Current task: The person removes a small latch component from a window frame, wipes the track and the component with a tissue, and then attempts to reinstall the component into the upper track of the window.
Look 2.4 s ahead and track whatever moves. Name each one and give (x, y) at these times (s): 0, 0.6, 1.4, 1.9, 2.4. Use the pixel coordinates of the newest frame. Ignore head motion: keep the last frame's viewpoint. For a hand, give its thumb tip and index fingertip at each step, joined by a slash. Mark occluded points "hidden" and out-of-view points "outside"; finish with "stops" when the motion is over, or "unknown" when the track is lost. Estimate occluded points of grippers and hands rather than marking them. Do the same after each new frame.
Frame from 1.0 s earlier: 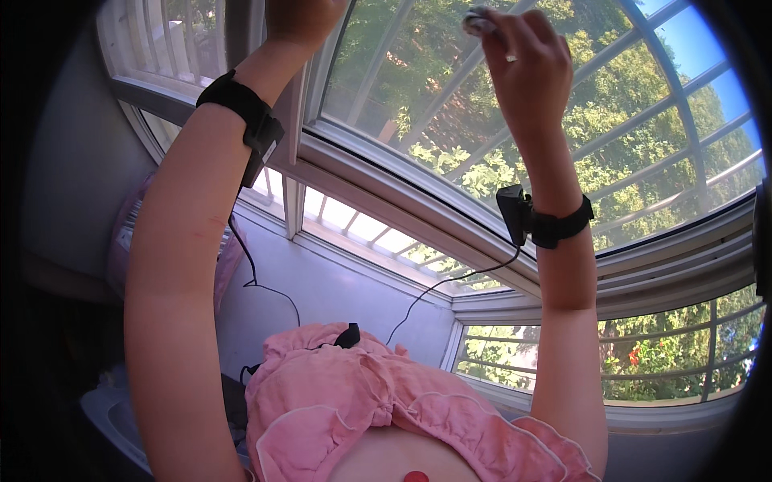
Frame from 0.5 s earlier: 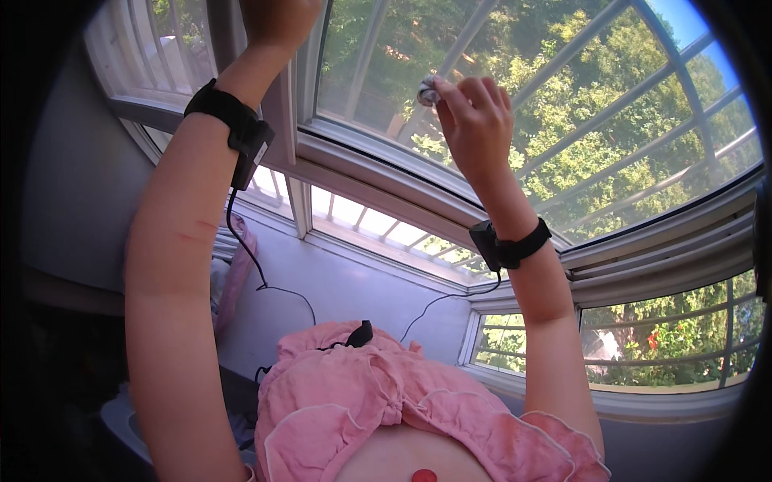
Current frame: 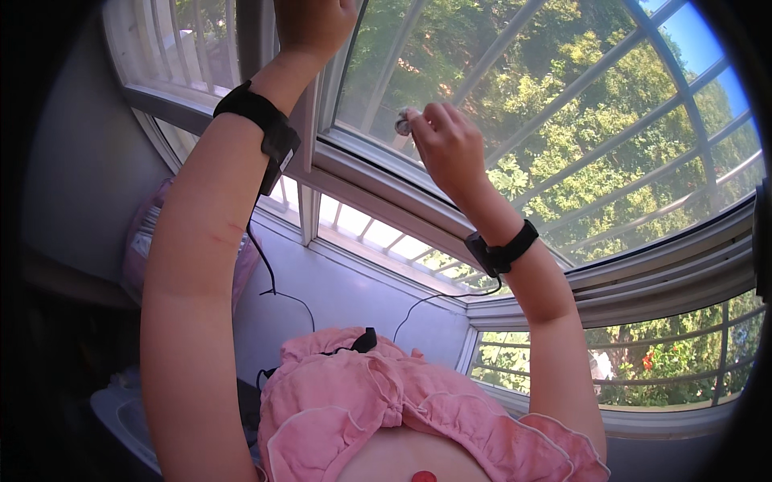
crumpled white tissue: (404, 122) (446, 98) (702, 171) (553, 218) (559, 223)
right hand: (416, 124)/(418, 122) (454, 109)/(459, 105) (690, 168)/(698, 170) (579, 216)/(585, 209) (561, 228)/(569, 223)

